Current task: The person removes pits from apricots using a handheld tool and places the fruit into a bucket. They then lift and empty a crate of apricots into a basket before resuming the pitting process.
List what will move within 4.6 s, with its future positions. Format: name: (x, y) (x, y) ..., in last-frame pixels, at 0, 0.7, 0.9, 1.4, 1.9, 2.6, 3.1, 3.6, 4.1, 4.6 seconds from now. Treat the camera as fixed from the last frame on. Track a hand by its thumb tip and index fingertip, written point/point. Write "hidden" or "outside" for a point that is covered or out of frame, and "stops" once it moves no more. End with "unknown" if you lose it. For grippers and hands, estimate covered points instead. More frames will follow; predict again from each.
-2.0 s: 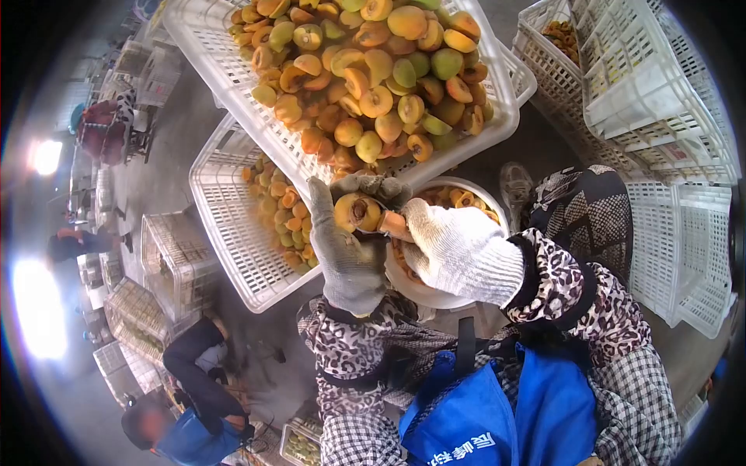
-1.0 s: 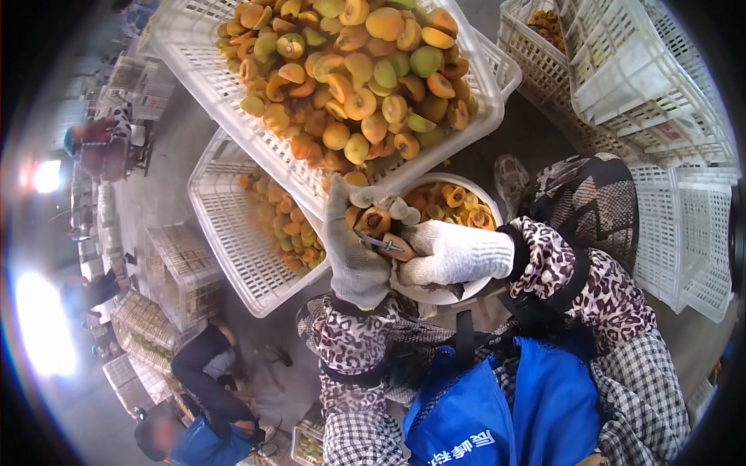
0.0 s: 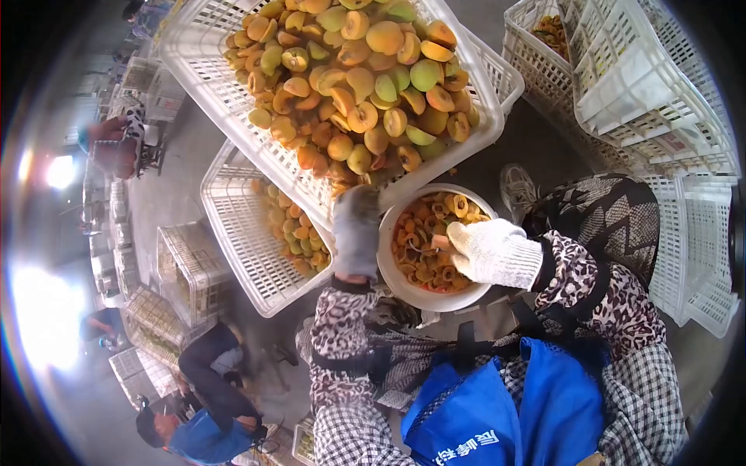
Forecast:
wooden-handled pitting tool: (439, 242) (376, 242) (371, 253) (380, 256) (385, 258) (428, 259) (462, 233) (397, 218) (378, 235) (381, 257)
apricot half: hidden hidden hidden hidden hidden hidden (360, 157) (361, 203) (347, 239) (356, 240)
left hand: (384, 200)/(371, 188) (310, 218)/(342, 208) (304, 225)/(347, 222) (322, 216)/(362, 217) (323, 219)/(360, 222) (283, 208)/(274, 203) (358, 169)/(349, 147) (329, 200)/(350, 171) (315, 213)/(351, 203) (330, 207)/(363, 212)
right hand: (456, 257)/(461, 241) (400, 253)/(404, 238) (388, 270)/(385, 256) (393, 279)/(392, 270) (400, 300)/(401, 301) (450, 267)/(451, 256) (475, 247)/(483, 232) (412, 246)/(419, 224) (397, 239)/(404, 225) (391, 272)/(397, 267)

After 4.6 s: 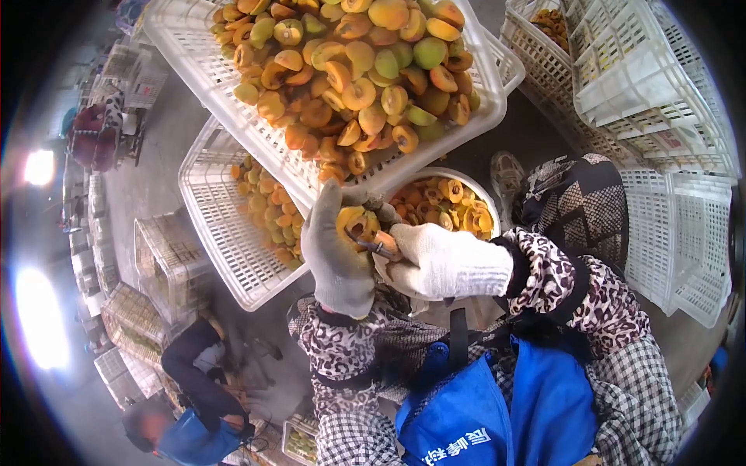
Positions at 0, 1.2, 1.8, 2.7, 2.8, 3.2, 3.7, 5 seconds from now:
wooden-handled pitting tool: (382, 246) hidden (407, 220) (377, 245) (377, 252) (384, 258) hidden (385, 227)
apricot half: hidden hidden (354, 197) (351, 233) (353, 237) (363, 245) hidden hidden
left hand: (328, 189)/(365, 195) (334, 183)/(327, 173) (335, 182)/(356, 167) (307, 200)/(346, 211) (305, 199)/(351, 212) (323, 202)/(361, 217) (309, 177)/(293, 164) (336, 203)/(351, 190)
right hand: (395, 262)/(400, 256) (474, 232)/(475, 222) (426, 243)/(424, 223) (390, 271)/(405, 255) (392, 282)/(402, 277) (405, 296)/(396, 296) (483, 230)/(486, 222) (406, 240)/(412, 222)

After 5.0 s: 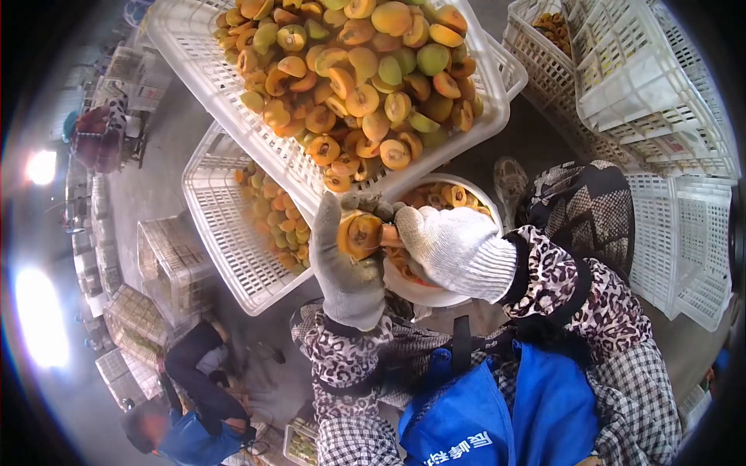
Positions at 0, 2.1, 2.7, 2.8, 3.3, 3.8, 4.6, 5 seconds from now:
wooden-handled pitting tool: (388, 235) hidden (683, 150) hidden hidden hidden (731, 215) hidden
left hand: (340, 212)/(354, 198) (306, 222)/(307, 212) (353, 170)/(347, 161) (390, 157)/(380, 148) (673, 62)/(650, 44) (659, 75)/(652, 54) (584, 72)/(548, 79) (589, 112)/(610, 124)
right hand: (409, 248)/(415, 230) (442, 240)/(436, 235) (688, 177)/(695, 172) unknown

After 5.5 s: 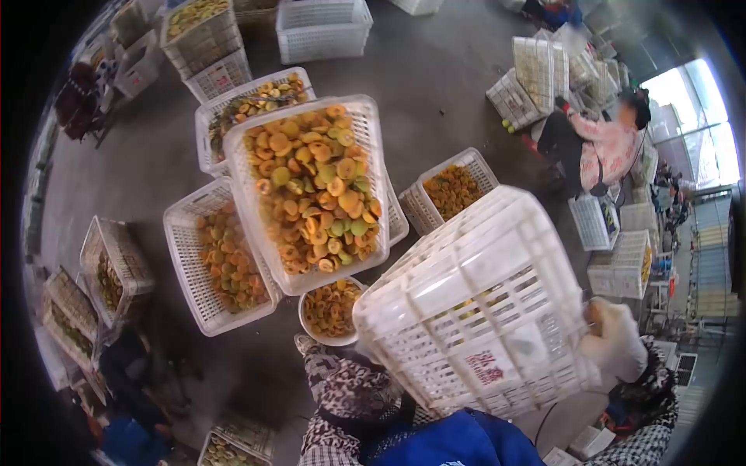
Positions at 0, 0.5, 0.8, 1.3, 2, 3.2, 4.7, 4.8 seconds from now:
wooden-handled pitting tool: (591, 315) outside outside (510, 163) hidden hidden (464, 54) (462, 58)
white plastic crate: (478, 305) (432, 328) (349, 334) (353, 305) (394, 268) (410, 194) (388, 254) (389, 259)
left hand: (362, 297)/(397, 283) (262, 331)/(297, 315) (195, 384)/(222, 359) (260, 427)/(288, 383) (258, 319)/(276, 304) (235, 302)/(252, 287) (258, 340)/(273, 328) (261, 342)/(277, 330)
right hand: (579, 328)/(588, 319) outside outside (493, 172)/(498, 179) (479, 77)/(467, 78) (481, 26)/(465, 27) (452, 58)/(457, 69) (451, 63)/(457, 75)

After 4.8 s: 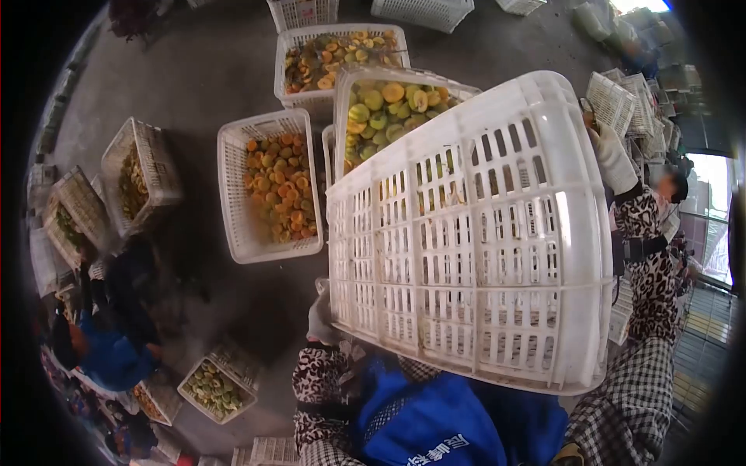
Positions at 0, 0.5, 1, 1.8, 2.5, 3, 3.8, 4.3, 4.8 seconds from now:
wooden-handled pitting tool: (587, 116) (594, 143) (463, 238) (169, 394) (285, 310) (372, 247) (433, 239) (424, 189) (385, 200)
white plastic crate: (478, 242) (469, 258) (489, 260) (223, 339) (252, 319) (235, 320) stops
left hand: (328, 285)/(344, 276) (331, 311)/(337, 297) (339, 333)/(334, 307) (259, 407)/(253, 394) (284, 379)/(288, 378) (288, 252)/(283, 246) (352, 204)/(349, 198) (401, 229)/(404, 218) (322, 235)/(328, 227)
right hand: (583, 120)/(575, 123) (584, 138)/(578, 147) (590, 100)/(580, 95) (178, 402)/(173, 389) (289, 318)/(287, 316) (369, 256)/(375, 251) (423, 249)/(424, 245) (414, 197)/(427, 184) (376, 209)/(380, 192)

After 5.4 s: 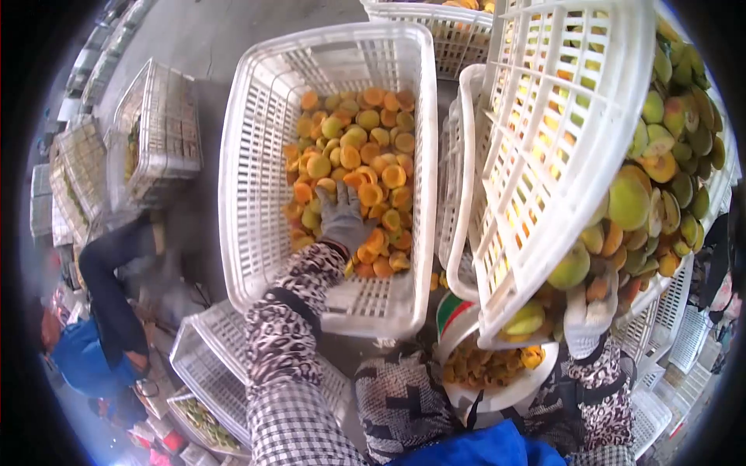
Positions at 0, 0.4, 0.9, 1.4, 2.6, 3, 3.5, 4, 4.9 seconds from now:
wooden-handled pitting tool: (597, 285) (596, 281) (595, 275) (665, 280) (545, 343) (588, 348) (586, 400) (561, 379) (555, 386)
apricot half: hidden hidden hidden hidden (556, 343) (538, 325) (580, 385) (586, 389) (588, 389)
left hand: (373, 220)/(349, 184) (383, 130)/(369, 101) (317, 279)/(322, 268) (417, 336)/(420, 308) (560, 365)/(561, 312) (532, 327)/(552, 296) (587, 376)/(600, 353) (596, 385)/(601, 361) (607, 378)/(598, 363)
right hand: (575, 283)/(590, 262) (580, 274)/(596, 253) (573, 278)/(591, 255) (646, 305)/(641, 274) (537, 357)/(539, 346) (579, 367)/(577, 353) (574, 417)/(596, 395) (549, 404)/(560, 395) (553, 406)/(545, 394)

